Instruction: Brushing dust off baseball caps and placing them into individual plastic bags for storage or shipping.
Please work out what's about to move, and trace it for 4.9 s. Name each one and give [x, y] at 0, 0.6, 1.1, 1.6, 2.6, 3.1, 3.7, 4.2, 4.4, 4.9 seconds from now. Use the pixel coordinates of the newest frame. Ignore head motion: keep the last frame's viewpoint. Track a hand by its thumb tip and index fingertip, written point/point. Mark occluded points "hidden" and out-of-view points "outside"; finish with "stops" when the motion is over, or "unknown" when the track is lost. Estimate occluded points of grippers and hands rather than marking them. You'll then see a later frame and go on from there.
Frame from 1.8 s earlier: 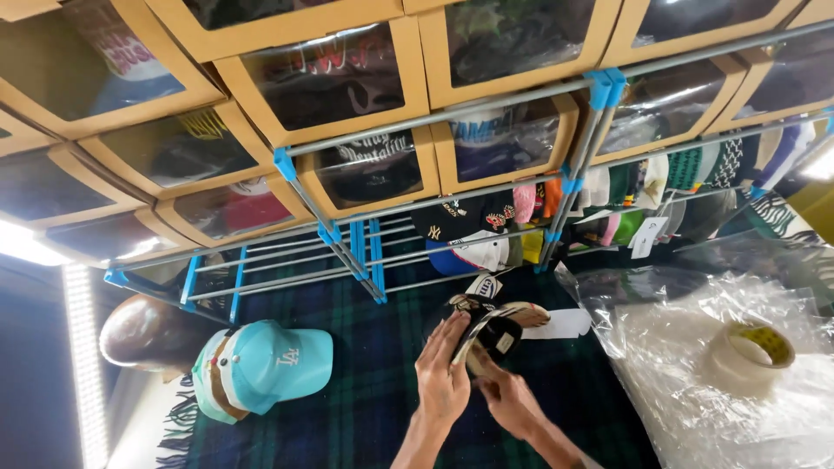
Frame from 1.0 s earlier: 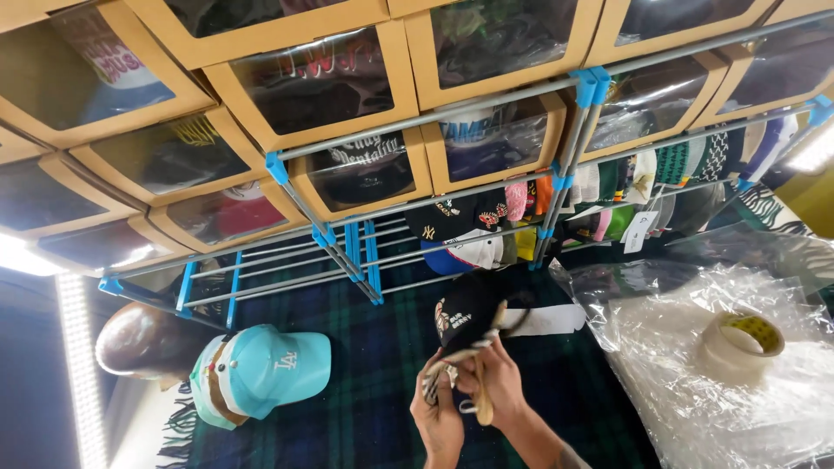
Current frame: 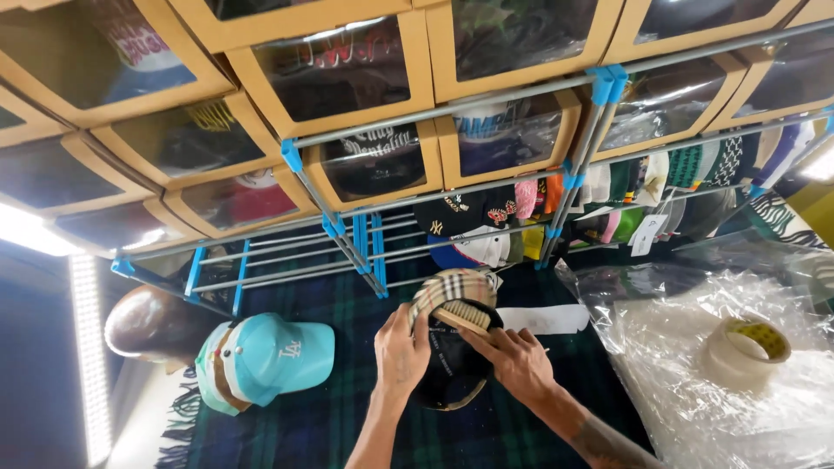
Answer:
black teddy bear cap with plaid brim: [453, 339] [472, 326] [480, 326] [483, 322] [447, 325] [436, 320] [411, 338] [401, 355] [423, 354] [418, 339]
wooden brush: [467, 322] [464, 337] [489, 335] [471, 347] [470, 337] [489, 312] [457, 322] [454, 336] [457, 322] [430, 377]
left hand: [422, 312]/[419, 310] [441, 313]/[442, 306] [436, 340]/[432, 339] [431, 337]/[407, 310] [441, 338]/[445, 321] [414, 337]/[404, 317] [415, 337]/[444, 323] [391, 335]/[423, 308] [397, 332]/[425, 306] [396, 333]/[417, 309]
right hand: [496, 344]/[464, 322] [476, 352]/[466, 334] [489, 329]/[482, 311] [461, 375]/[472, 336] [487, 359]/[497, 313] [488, 351]/[504, 314] [468, 355]/[475, 313] [468, 359]/[461, 324] [464, 358]/[469, 318] [455, 386]/[450, 338]

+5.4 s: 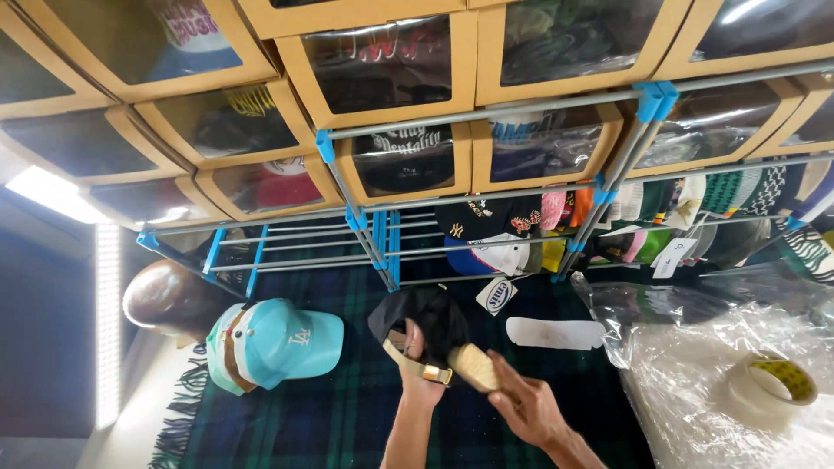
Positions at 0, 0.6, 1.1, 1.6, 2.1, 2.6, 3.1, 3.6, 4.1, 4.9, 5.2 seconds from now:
black teddy bear cap with plaid brim: [422, 326] [464, 328] [441, 362] [451, 362] [445, 379] [444, 366] [449, 362] [460, 353] [459, 352] [447, 329] [453, 320]
wooden brush: [478, 370] [463, 363] [506, 350] [512, 313] [483, 318] [473, 319] [502, 320] [468, 396] [447, 395] [515, 350] [521, 336]
left hand: [423, 326]/[430, 304] [455, 339]/[470, 318] [427, 343]/[451, 320] [403, 339]/[444, 321] [407, 339]/[455, 326] [413, 337]/[456, 325] [411, 350]/[450, 336] [433, 341]/[467, 327] [417, 343]/[447, 327] [413, 312]/[439, 301] [457, 341]/[459, 313]
right hand: [490, 392]/[491, 349] [481, 397]/[486, 354] [522, 378]/[524, 342] [524, 337]/[526, 313] [494, 353]/[498, 314] [482, 366]/[481, 329] [523, 345]/[516, 316] [490, 408]/[483, 365] [472, 401]/[467, 359] [486, 387]/[509, 347] [496, 350]/[503, 344]

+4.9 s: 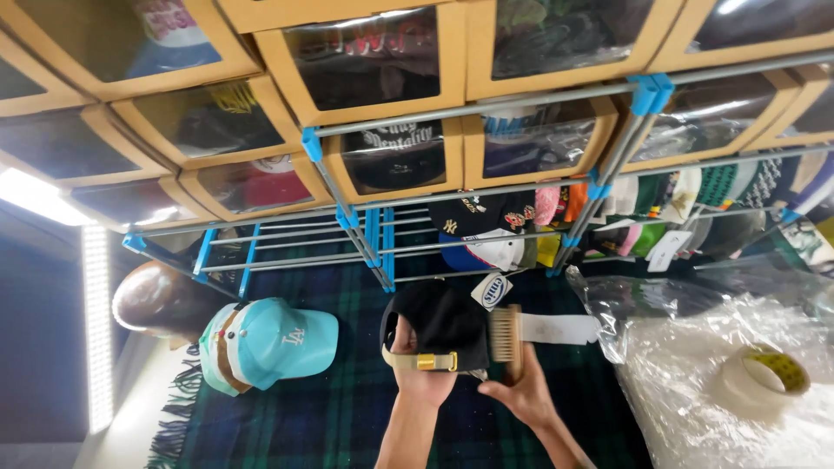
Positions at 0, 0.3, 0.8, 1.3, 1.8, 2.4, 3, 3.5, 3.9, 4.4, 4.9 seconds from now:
black teddy bear cap with plaid brim: [439, 326] [445, 316] [446, 310] [445, 307] [427, 335] [463, 330] [469, 349] [447, 329] [452, 321] [460, 320] [425, 329]
wooden brush: [508, 344] [516, 330] [485, 342] [506, 326] [483, 339] [498, 371] [530, 331] [506, 357] [488, 360] [476, 356] [462, 365]
left hand: [405, 311]/[431, 298] [450, 338]/[451, 310] [441, 358]/[441, 343] [428, 357]/[427, 340] [457, 360]/[435, 336] [435, 357]/[447, 341] [449, 366]/[453, 347] [428, 351]/[435, 335] [434, 349]/[437, 323] [425, 346]/[435, 325] [389, 356]/[410, 324]
right hand: [481, 381]/[502, 340] [489, 344]/[496, 338] [494, 370]/[505, 338] [513, 361]/[515, 335] [473, 366]/[497, 323] [519, 372]/[485, 373] [508, 336]/[516, 347] [508, 379]/[506, 381] [495, 373]/[505, 389] [487, 369]/[498, 382] [474, 383]/[487, 402]

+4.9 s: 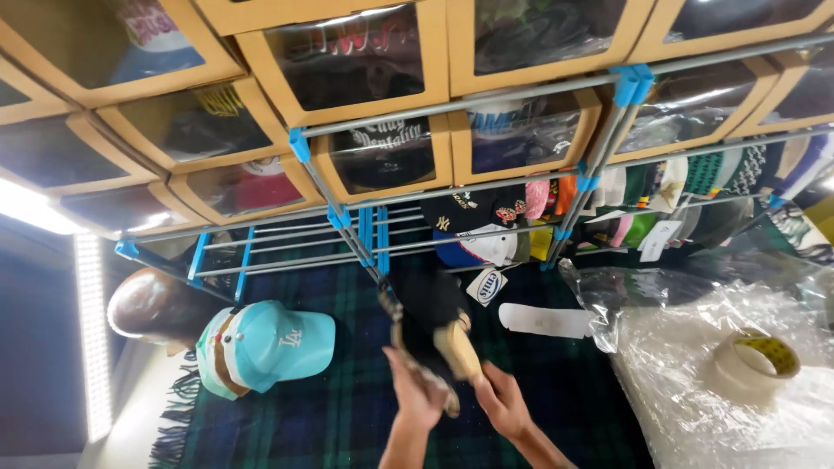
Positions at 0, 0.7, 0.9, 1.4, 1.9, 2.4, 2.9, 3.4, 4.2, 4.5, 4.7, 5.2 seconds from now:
black teddy bear cap with plaid brim: [425, 323] [432, 332] [419, 316] [438, 344] [435, 335] [465, 351] [458, 361] [462, 360] [487, 357] [486, 361] [490, 357] [492, 366]
wooden brush: [461, 354] [494, 293] [452, 338] [550, 369] [543, 391] stops
white cap shaper insert: [546, 320] [546, 320] [546, 320] [546, 320] [546, 320] [546, 320] [538, 312] [517, 295] [474, 335] [464, 350] [470, 330] [497, 356]
left hand: [389, 350]/[410, 319] [444, 382]/[433, 358] [447, 365]/[439, 337] [403, 362]/[411, 339] [499, 371]/[475, 348] [494, 416]/[467, 371] [442, 397]/[450, 391] [444, 398]/[449, 408] [461, 391]/[467, 390] [454, 391]/[460, 391] [461, 391]/[468, 396] [461, 399]/[467, 391]
right hand: [474, 376]/[487, 394] [496, 304]/[508, 326] [472, 349]/[489, 370] [550, 391]/[559, 396] [458, 422]/[464, 364] [490, 409]/[482, 397] [532, 337]/[530, 328] [542, 306]/[546, 305] [477, 335]/[491, 336] [487, 380]/[506, 368] [488, 378]/[488, 362] [478, 334]/[486, 316]

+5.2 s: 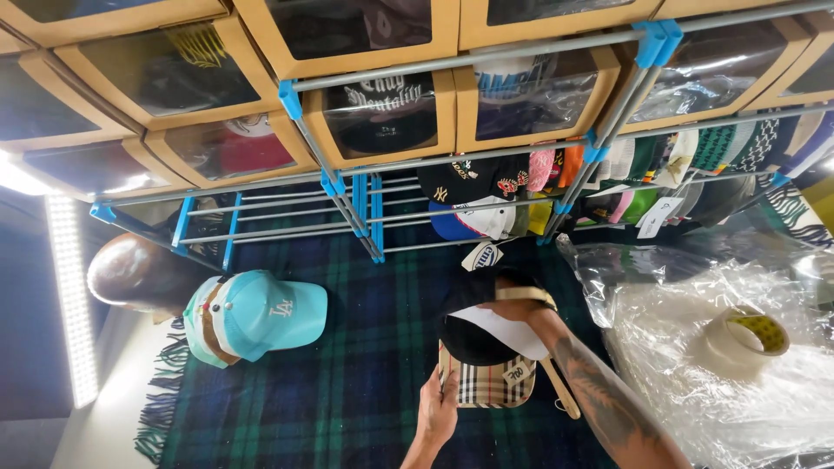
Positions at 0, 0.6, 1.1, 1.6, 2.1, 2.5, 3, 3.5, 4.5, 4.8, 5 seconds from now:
black teddy bear cap with plaid brim: [487, 339] [471, 332] [480, 334] [481, 336] [480, 339] [475, 337] [482, 342] [468, 330] [473, 328] [461, 333] [455, 306]
white cap shaper insert: [502, 330] [464, 325] [469, 323] [468, 323] [465, 333] [460, 326] [462, 333] [444, 328] [455, 319] [469, 321] [454, 311]
left hand: [455, 370]/[461, 362] [441, 366]/[449, 364] [446, 365]/[450, 365] [446, 365]/[453, 358] [443, 367]/[451, 362] [437, 364]/[445, 361] [442, 368]/[449, 364] [430, 364]/[421, 354] [483, 320]/[477, 313] [479, 322]/[474, 317] [508, 348]/[490, 314]
right hand: [474, 307]/[482, 288] [482, 332]/[473, 295] [478, 317]/[474, 317] [471, 327]/[470, 314] [466, 334]/[463, 314] [471, 338]/[468, 302] [475, 349]/[468, 317] [463, 331]/[465, 327] [485, 373]/[482, 358] [481, 375]/[478, 368] [503, 363]/[493, 343]

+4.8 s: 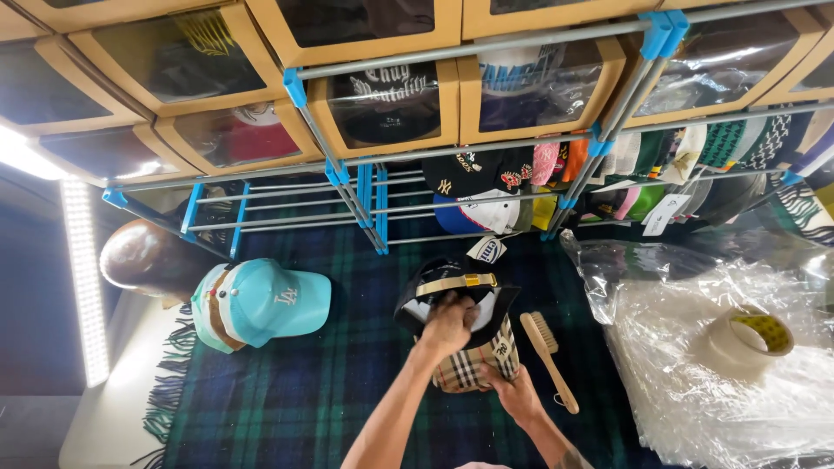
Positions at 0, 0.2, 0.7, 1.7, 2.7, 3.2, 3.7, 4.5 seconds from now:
black teddy bear cap with plaid brim: [461, 323] [456, 295] [453, 304] [471, 317] [468, 348] [461, 309] [455, 317] [463, 341]
white cap shaper insert: [469, 310] [454, 299] hidden hidden [467, 329] hidden hidden hidden
left hand: [479, 312]/[475, 307] [506, 336]/[491, 304] [422, 325]/[435, 312] [438, 324]/[450, 320] [426, 285]/[418, 320] [411, 297]/[428, 312] [409, 303]/[409, 293] [434, 311]/[444, 298]
right hand: [481, 364]/[477, 358] [502, 353]/[492, 334] [516, 336]/[513, 321] [510, 313]/[490, 320] [489, 291]/[497, 320] [492, 324]/[491, 302] [512, 362]/[501, 337] [512, 337]/[504, 323]

